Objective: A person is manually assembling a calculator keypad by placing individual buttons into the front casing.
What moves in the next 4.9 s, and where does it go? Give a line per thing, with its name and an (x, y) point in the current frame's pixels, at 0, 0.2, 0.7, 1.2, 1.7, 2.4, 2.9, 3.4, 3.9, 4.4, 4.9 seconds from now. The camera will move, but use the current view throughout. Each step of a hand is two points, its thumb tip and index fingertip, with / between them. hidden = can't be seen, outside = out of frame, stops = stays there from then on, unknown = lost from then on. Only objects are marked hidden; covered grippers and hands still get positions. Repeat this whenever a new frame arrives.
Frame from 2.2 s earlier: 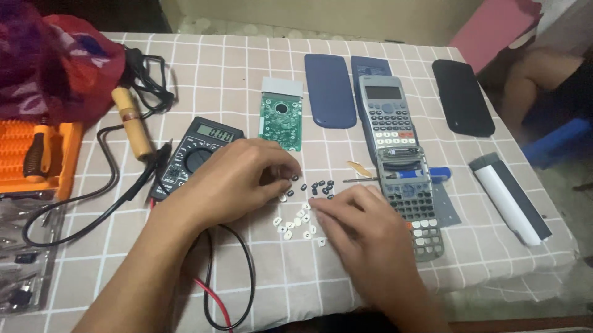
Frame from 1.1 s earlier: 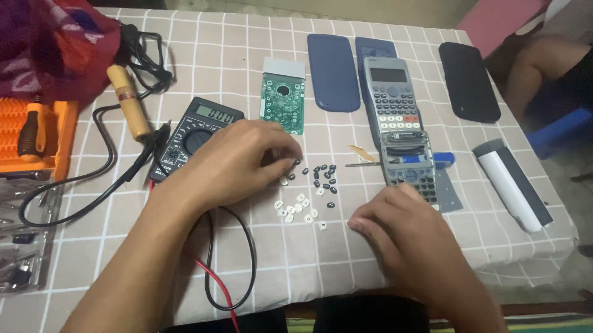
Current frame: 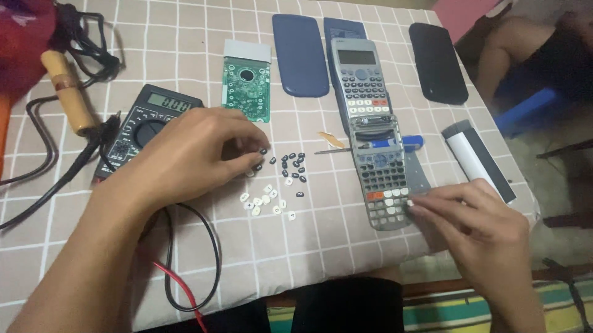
left hand: (256, 159)/(263, 155) (258, 158)/(264, 154) (256, 159)/(264, 155) (257, 159)/(263, 156) (250, 157)/(260, 154) (244, 145)/(259, 152) (253, 183)/(265, 164) (257, 175)/(264, 163) (253, 168)/(258, 167) (250, 157)/(256, 157) (251, 176)/(263, 162)
right hand: (411, 213)/(408, 200) (408, 208)/(405, 197) (403, 208)/(398, 196) (410, 214)/(406, 201) (325, 237)/(324, 230) (292, 230)/(291, 205) (293, 226)/(292, 203) (294, 221)/(292, 207) (294, 224)/(292, 208) stops

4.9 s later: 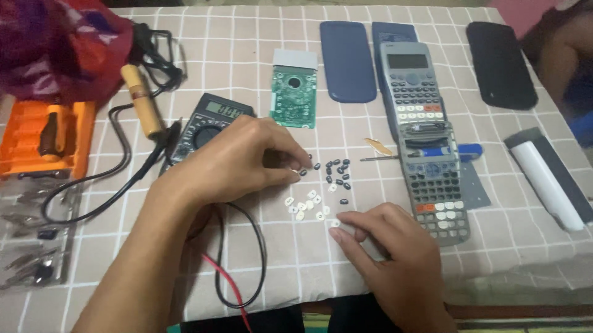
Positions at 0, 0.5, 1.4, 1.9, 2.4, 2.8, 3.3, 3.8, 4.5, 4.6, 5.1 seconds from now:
left hand: (297, 179)/(309, 167) (301, 180)/(315, 164) (306, 174)/(311, 164) (306, 172)/(311, 164) (299, 157)/(312, 160) (301, 167)/(313, 163) (296, 175)/(310, 169) (298, 173)/(308, 167) (297, 165)/(306, 164) stops

